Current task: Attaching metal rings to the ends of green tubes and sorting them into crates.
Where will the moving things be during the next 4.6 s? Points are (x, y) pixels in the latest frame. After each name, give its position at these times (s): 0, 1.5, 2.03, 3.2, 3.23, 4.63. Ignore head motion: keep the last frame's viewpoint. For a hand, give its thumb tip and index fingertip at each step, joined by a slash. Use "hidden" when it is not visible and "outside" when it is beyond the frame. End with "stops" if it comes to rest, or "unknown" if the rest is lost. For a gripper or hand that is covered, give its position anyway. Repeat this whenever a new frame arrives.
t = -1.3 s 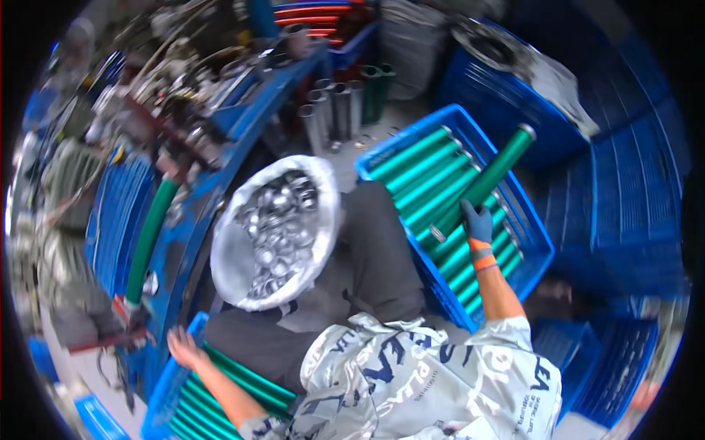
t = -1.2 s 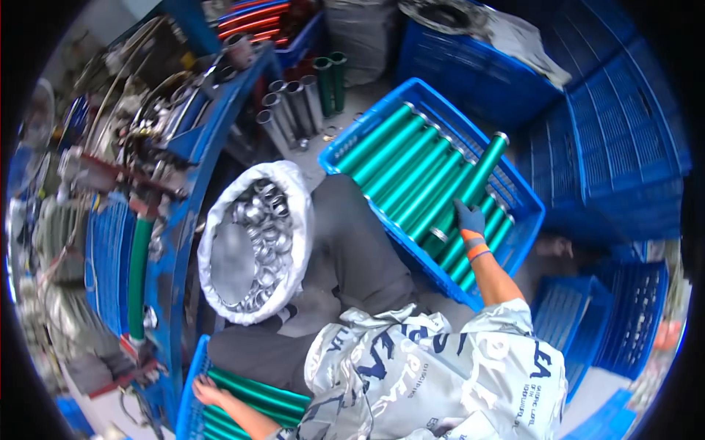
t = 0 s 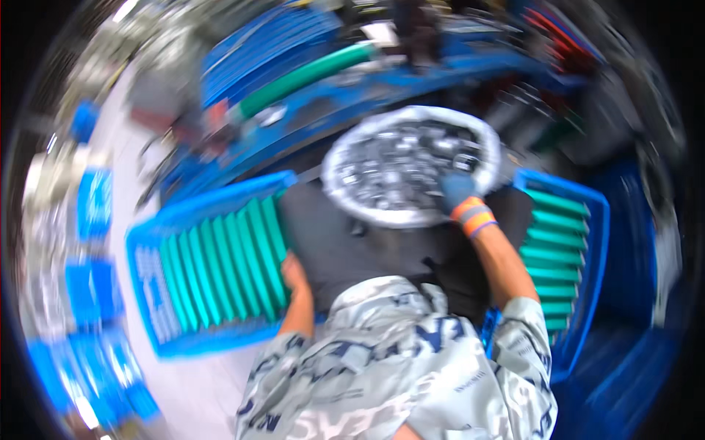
green tube: (303, 77) (303, 77) (303, 77) (303, 77) (303, 77) (305, 92)
green tube: (278, 251) (329, 237) (334, 247) (320, 228) (320, 227) (282, 213)
silver metal ring: hidden (433, 222) (433, 223) (232, 241) (232, 241) (221, 258)
silver metal ring: hidden hidden hidden (444, 193) (443, 194) (346, 170)
left hand: (290, 258)/(291, 254) (314, 255)/(316, 220) (319, 262)/(326, 228) (278, 228)/(299, 215) (278, 228)/(299, 214) (247, 228)/(269, 211)
right hand: (432, 195)/(439, 189) (421, 243)/(429, 190) (428, 244)/(425, 196) (464, 189)/(431, 179) (457, 195)/(429, 183) (330, 99)/(333, 77)

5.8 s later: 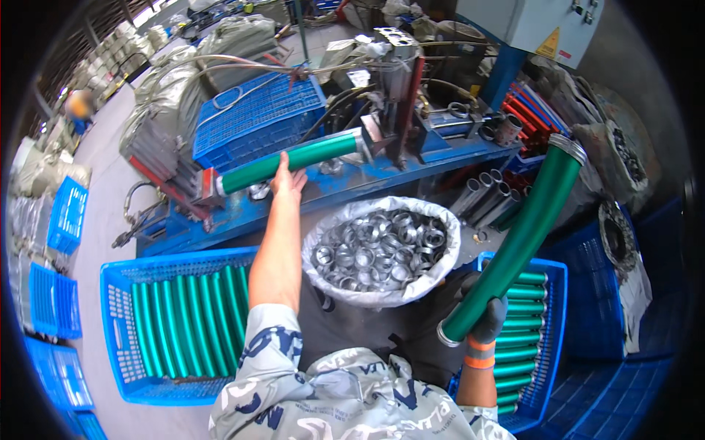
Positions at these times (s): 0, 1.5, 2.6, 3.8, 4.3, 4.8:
green tube: (524, 244) (502, 414) hidden hidden hidden hidden
green tube: hidden hidden (231, 331) (302, 324) (304, 317) (305, 317)
silver metal ring: hidden hidden hidden (381, 290) (369, 284) (362, 280)
left hand: (284, 152)/(291, 162) (318, 238)/(314, 232) (247, 340)/(225, 343) (287, 343)/(289, 314) stops
right hand: (497, 302)/(485, 262) (477, 397)/(473, 403) (393, 279)/(401, 272) (384, 310)/(381, 276) (373, 303)/(369, 263) (367, 296)/(367, 264)

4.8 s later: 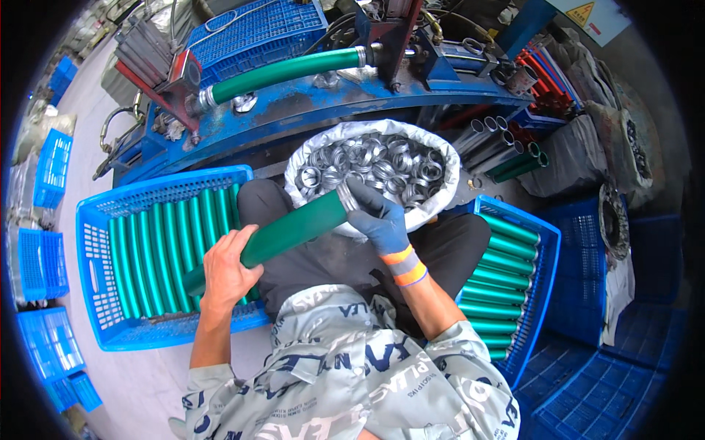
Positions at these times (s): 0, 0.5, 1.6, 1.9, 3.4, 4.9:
green tube: (286, 70) (286, 70) (286, 70) (286, 70) (286, 70) (267, 70)
green tube: (275, 238) (277, 235) (263, 252) (259, 268) (224, 227) (195, 197)
silver metal ring: (209, 96) (209, 96) (209, 96) (209, 96) (209, 96) (183, 93)
silver metal ring: (361, 56) (361, 56) (361, 56) (361, 56) (361, 56) (345, 49)
silver metal ring: (347, 198) (340, 184) (194, 183) (194, 202) (151, 260) (136, 245)
silver metal ring: hidden hidden hidden hidden (351, 200) (271, 159)
left hand: (256, 263)/(256, 229) (260, 258)/(257, 228) (191, 176)/(215, 152) (190, 198)/(216, 170) (198, 237)/(219, 227) (164, 223)/(185, 208)
right hand: (351, 217)/(354, 181) (341, 198)/(348, 173) (344, 322)/(342, 284) (350, 337)/(338, 308) (377, 201)/(355, 187) (290, 74)/(290, 52)

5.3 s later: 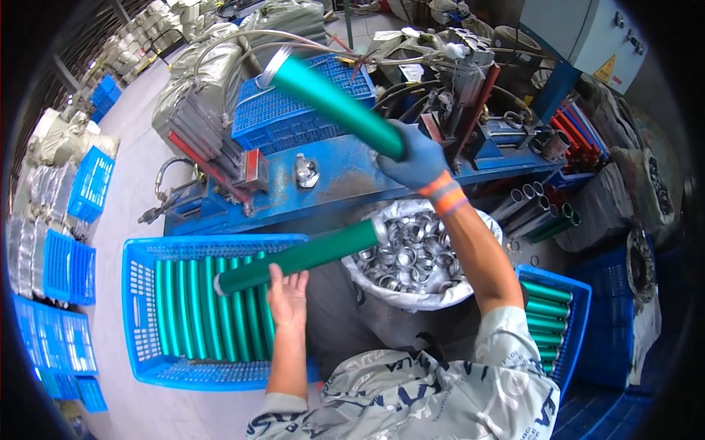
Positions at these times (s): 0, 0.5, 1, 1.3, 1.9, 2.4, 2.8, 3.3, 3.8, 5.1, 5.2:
green tube: (344, 111) (595, 259) (577, 271) (598, 351) (519, 433) (513, 427) (513, 427) (513, 427) (513, 427) hidden hidden
green tube: (300, 256) (349, 145) (351, 150) (345, 151) (343, 136) stops
green tube: hidden hidden hidden hidden hidden hidden hidden hidden (279, 306) (345, 297) (344, 292)
silver metal ring: (273, 67) (659, 192) (627, 193) (651, 307) (560, 430) (547, 426) (547, 426) (547, 426) (547, 426) hidden hidden
silver metal ring: (463, 202) (513, 316) (507, 338) (530, 383) (476, 433) (473, 425) (473, 425) (473, 425) (473, 425) hidden hidden
silver metal ring: (218, 285) (266, 163) (269, 169) (269, 165) (270, 158) stops
silver metal ring: (380, 231) (431, 136) (430, 142) hidden hidden hidden hidden hidden hidden (418, 131) (418, 131)
left hand: (275, 266)/(287, 255) (340, 141)/(339, 146) (343, 144)/(347, 152) (352, 155)/(356, 155) (378, 191)/(378, 187) (372, 226)/(357, 220) (376, 238)/(365, 224) (285, 288)/(258, 280) (291, 316)/(270, 315) (322, 314)/(333, 280) (321, 314)/(325, 280)
right hand: (389, 156)/(396, 124) (552, 299)/(557, 265) (547, 313)/(544, 292) (571, 364)/(575, 358) (505, 428)/(501, 436) (506, 401)/(507, 405) (470, 287)/(480, 270) (411, 292)/(415, 285) (425, 293)/(426, 289) (431, 281)/(428, 250) (432, 262)/(430, 232)

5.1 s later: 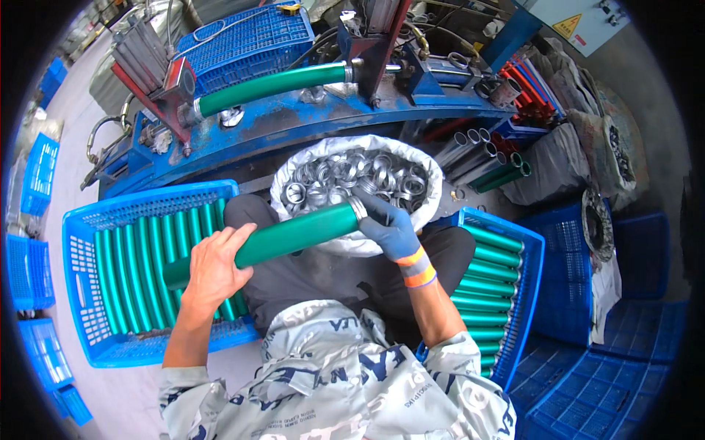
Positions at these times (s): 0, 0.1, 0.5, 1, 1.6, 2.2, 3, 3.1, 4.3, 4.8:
green tube: (267, 244) (265, 240) (163, 229) (208, 249) (240, 242) (246, 227) (267, 237) (268, 238) (242, 237) (241, 238)
silver metal ring: (359, 211) (349, 201) (89, 164) (110, 235) (136, 257) (137, 215) (169, 190) (169, 192) (142, 258) (142, 259)
left hand: (244, 266)/(251, 227) (244, 266)/(244, 227) (203, 253)/(188, 227) (183, 247)/(202, 230) (217, 243)/(229, 228) (267, 229)/(266, 216) (150, 204)/(177, 161) (150, 205)/(176, 162) (213, 244)/(223, 225) (208, 245)/(223, 223)
right hand: (360, 223)/(356, 190) (361, 203)/(359, 172) (322, 200)/(324, 190) (325, 207)/(325, 195) (344, 241)/(351, 192) (359, 232)/(354, 206) (368, 257)/(348, 266) (367, 258)/(347, 266) (343, 256)/(359, 185) (344, 250)/(348, 194)

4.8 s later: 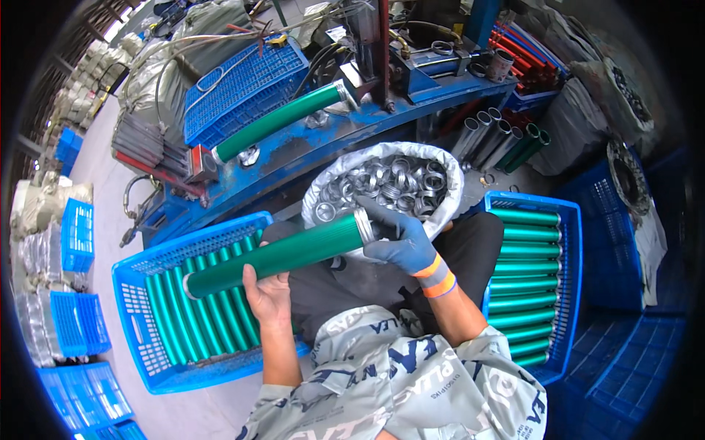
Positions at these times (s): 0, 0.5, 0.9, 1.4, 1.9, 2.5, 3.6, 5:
green tube: (277, 119) (277, 119) (277, 119) (271, 116) (275, 27) (548, 131) (572, 255) (524, 388)
green tube: (275, 257) (267, 251) (259, 247) (240, 227) (264, 180) (273, 120) (265, 157) (306, 207)
silver metal ring: (216, 155) (216, 155) (216, 155) (211, 151) (289, 86) (583, 14) (615, 223) (566, 376)
silver metal ring: (340, 90) (340, 90) (340, 90) (336, 87) (386, 137) (462, 232) (525, 281) hidden
silver metal ring: (188, 287) (184, 283) (175, 277) (182, 275) (187, 218) (208, 159) (198, 195) (249, 229)
silver metal ring: (365, 227) (348, 211) (339, 208) (292, 184) (343, 143) (341, 90) hidden hidden
left hand: (246, 268)/(257, 247) (239, 262)/(247, 244) (230, 257)/(240, 240) (210, 252)/(225, 237) (245, 188)/(257, 181) (270, 113)/(276, 120) (242, 160)/(256, 154) (259, 214)/(274, 204)
right hand: (365, 252)/(361, 201) (348, 234)/(341, 194) (337, 233)/(335, 187) (301, 120)/(303, 99) (317, 82)/(318, 47) (517, 203)/(503, 174) (561, 259)/(559, 262) (507, 372)/(515, 374)

